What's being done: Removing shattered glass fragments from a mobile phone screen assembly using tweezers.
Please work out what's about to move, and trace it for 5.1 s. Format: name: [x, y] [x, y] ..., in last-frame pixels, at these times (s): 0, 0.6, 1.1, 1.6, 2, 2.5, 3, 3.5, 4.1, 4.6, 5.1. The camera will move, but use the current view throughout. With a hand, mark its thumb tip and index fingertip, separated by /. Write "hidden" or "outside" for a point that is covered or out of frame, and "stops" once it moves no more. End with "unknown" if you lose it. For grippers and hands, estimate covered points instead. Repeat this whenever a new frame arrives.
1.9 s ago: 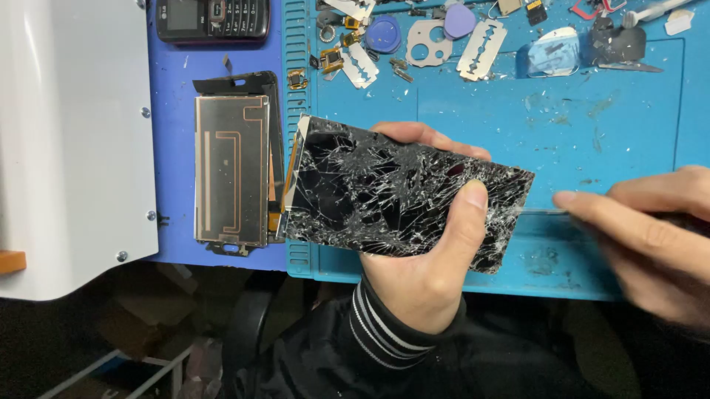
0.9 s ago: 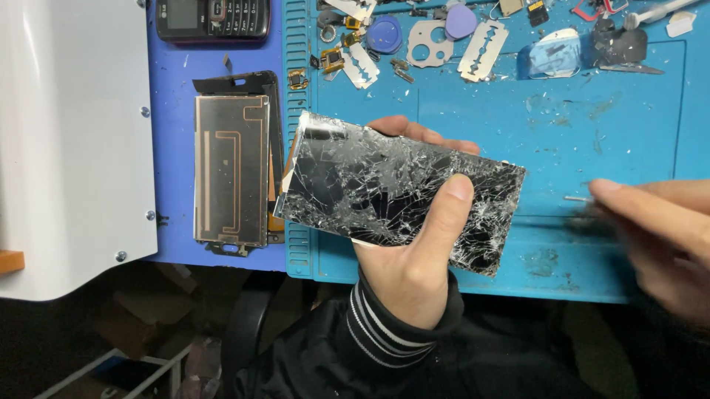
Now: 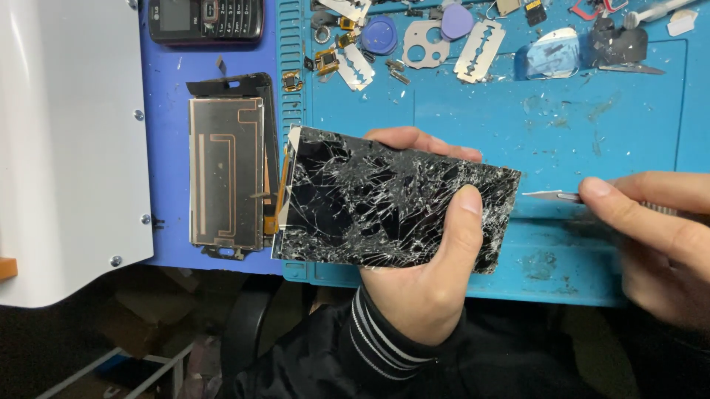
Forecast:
shattered black phone screen: [395, 201] [396, 199] [400, 196] [394, 214] [395, 204] [393, 211] [395, 220] [395, 203] [396, 205] [400, 211] [403, 226]
metal scalpel: [575, 197] [565, 195] [567, 193] [563, 192] [598, 186] [569, 199] [563, 196] [559, 193] [555, 189] [567, 192] [566, 193]
left hand: [470, 202]/[418, 136] [466, 201]/[417, 132] [467, 201]/[416, 129] [467, 200]/[420, 143] [464, 208]/[400, 130] [462, 211]/[400, 138] [474, 211]/[405, 152] [466, 205]/[402, 135] [468, 210]/[402, 143] [473, 208]/[404, 146] [485, 209]/[405, 155]
right hand: [616, 225]/[595, 187] [607, 222]/[576, 190] [607, 219]/[581, 191] [601, 215]/[579, 189] [623, 246]/[612, 183] [616, 251]/[585, 207] [615, 248]/[576, 203] [611, 249]/[572, 202] [606, 249]/[568, 202] [592, 221]/[585, 192] [612, 251]/[579, 201]

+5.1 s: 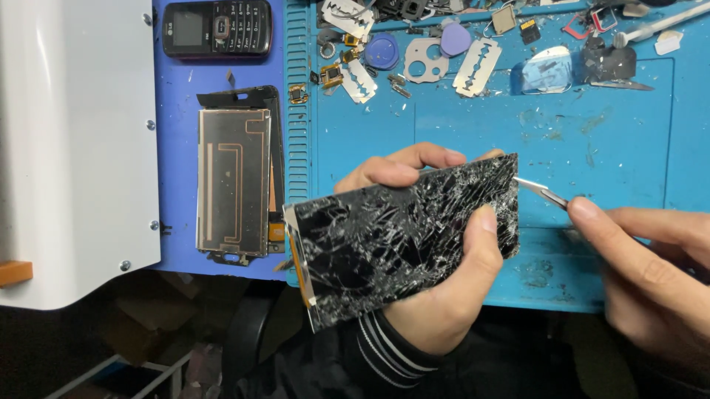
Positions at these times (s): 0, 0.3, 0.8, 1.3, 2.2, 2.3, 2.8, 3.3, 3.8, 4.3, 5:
shattered black phone screen: [407, 236] [403, 220] [406, 216] [403, 222] [410, 226] [409, 226] [404, 226] [407, 222] [406, 229] [414, 239] [408, 225]
metal scalpel: [564, 204] [559, 204] [557, 202] [586, 206] [580, 209] [567, 207] [572, 208] [564, 203] [571, 209] [567, 206] [560, 204]
left hand: [487, 221]/[409, 167] [473, 223]/[409, 160] [473, 223]/[407, 162] [472, 224]/[405, 163] [480, 228]/[411, 163] [479, 227]/[411, 163] [473, 227]/[404, 162] [476, 227]/[411, 160] [478, 229]/[404, 164] [488, 231]/[421, 175] [474, 231]/[410, 167]
right hand: [609, 261]/[577, 212] [596, 272]/[565, 210] [603, 268]/[570, 215] [606, 250]/[608, 204] [603, 244]/[598, 210] [603, 260]/[583, 210] [602, 265]/[589, 214] [607, 261]/[579, 210] [601, 267]/[585, 213] [609, 249]/[582, 216] [605, 266]/[573, 217]

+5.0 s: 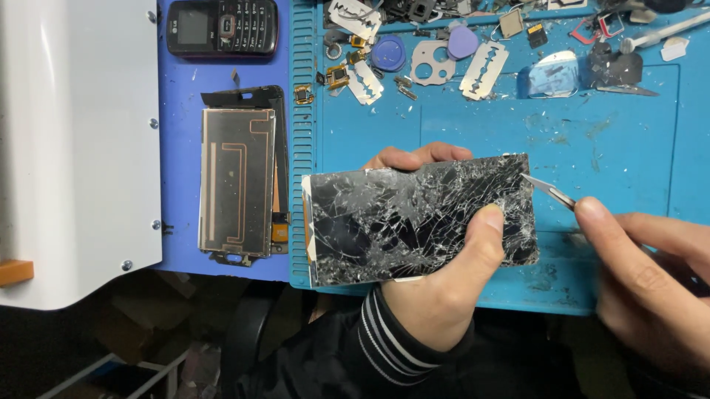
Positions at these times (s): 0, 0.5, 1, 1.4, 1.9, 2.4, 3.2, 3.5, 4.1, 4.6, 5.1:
shattered black phone screen: [422, 221] [421, 230] [422, 234] [429, 252] [425, 224] [428, 223] [441, 202] [435, 208] [433, 205] [440, 205] [442, 207]
metal scalpel: [570, 204] [574, 204] [572, 204] [573, 203] [571, 202] [573, 202] [551, 168] [573, 161] [588, 160] [576, 177] [567, 185]
left hand: [488, 228]/[425, 163] [491, 232]/[425, 168] [495, 228]/[430, 172] [505, 233]/[436, 189] [491, 232]/[424, 167] [496, 235]/[438, 166] [511, 205]/[484, 135] [503, 209]/[451, 147] [504, 208]/[447, 140] [508, 214]/[471, 149] [509, 218]/[462, 145]
right hand: [614, 267]/[583, 217] [611, 262]/[588, 217] [613, 266]/[587, 215] [615, 262]/[589, 213] [609, 282]/[574, 212] [607, 276]/[569, 212] [597, 231]/[559, 185] [606, 222]/[586, 167] [621, 218]/[610, 168] [615, 245]/[585, 190] [616, 250]/[580, 194]

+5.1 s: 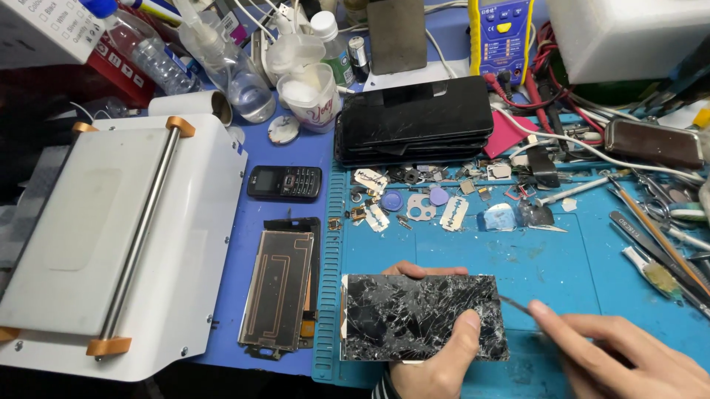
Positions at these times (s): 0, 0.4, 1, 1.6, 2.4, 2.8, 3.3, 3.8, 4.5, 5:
metal scalpel: [526, 309] [527, 296] [553, 313] [549, 318] [543, 317] [541, 317] [542, 321] [541, 302] [534, 305] [534, 312]
left hand: [466, 325]/[430, 277] [463, 324]/[424, 276] [477, 317]/[449, 269] [478, 318]/[452, 276] [477, 320]/[450, 278] [476, 322]/[445, 276] [477, 326]/[450, 280] [463, 313]/[438, 265] [459, 314]/[437, 273] [465, 321]/[440, 284]
right hand: [580, 367]/[532, 316] [576, 350]/[536, 303] [579, 342]/[565, 316] [581, 359]/[559, 320] [574, 359]/[551, 318] [574, 357]/[552, 324] [577, 363]/[552, 325] [561, 337]/[556, 307] [556, 344]/[541, 313] [541, 330]/[548, 329]

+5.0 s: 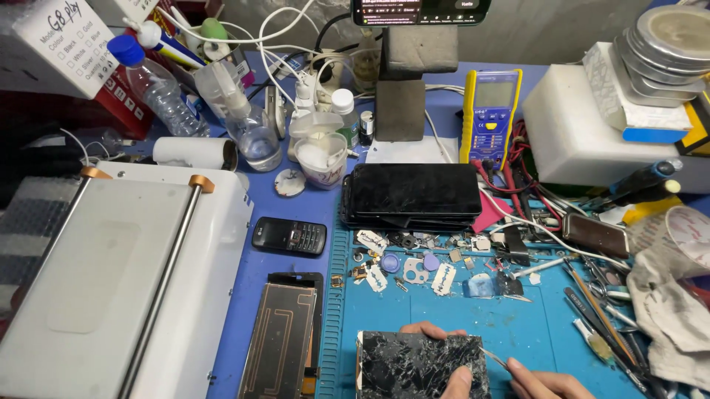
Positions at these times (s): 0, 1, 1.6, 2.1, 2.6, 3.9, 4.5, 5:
shattered black phone screen: [420, 368] [430, 369] [424, 368] [424, 371] [424, 377] [431, 383] [436, 380] [438, 380]
metal scalpel: [505, 365] [515, 368] [507, 370] [509, 370] [511, 378] outside outside outside
left hand: [459, 372]/[438, 337] [474, 375]/[451, 334] [468, 372]/[447, 328] [466, 373]/[445, 330] [466, 379]/[447, 335] [475, 385]/[448, 340] [478, 384]/[453, 340] [478, 388]/[453, 344]
right hand: [511, 382]/[517, 381] [534, 397]/[527, 372] outside/[519, 373] outside/[519, 375] outside/[520, 380] outside outside outside

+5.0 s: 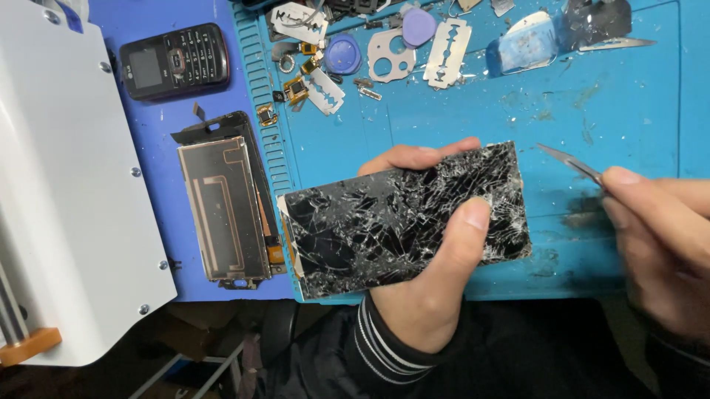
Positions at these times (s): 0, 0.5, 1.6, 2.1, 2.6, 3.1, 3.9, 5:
shattered black phone screen: [407, 222] [410, 225] [413, 240] [411, 223] [413, 220] [411, 225] stops
metal scalpel: [597, 177] [580, 195] [569, 185] [573, 188] [575, 191] [571, 195] [571, 182] [570, 184]
left hand: [478, 219]/[432, 159] [484, 220]/[440, 157] [489, 220]/[457, 172] [483, 220]/[444, 163] [483, 224]/[447, 160] [481, 223]/[445, 165] [482, 223]/[440, 167] [484, 231]/[448, 167]
right hand: [619, 204]/[601, 226] [602, 227]/[609, 196] [586, 219]/[585, 192] [587, 221]/[589, 192] [588, 231]/[592, 194] [598, 251]/[588, 196] [590, 214]/[592, 189] [593, 216]/[589, 189]

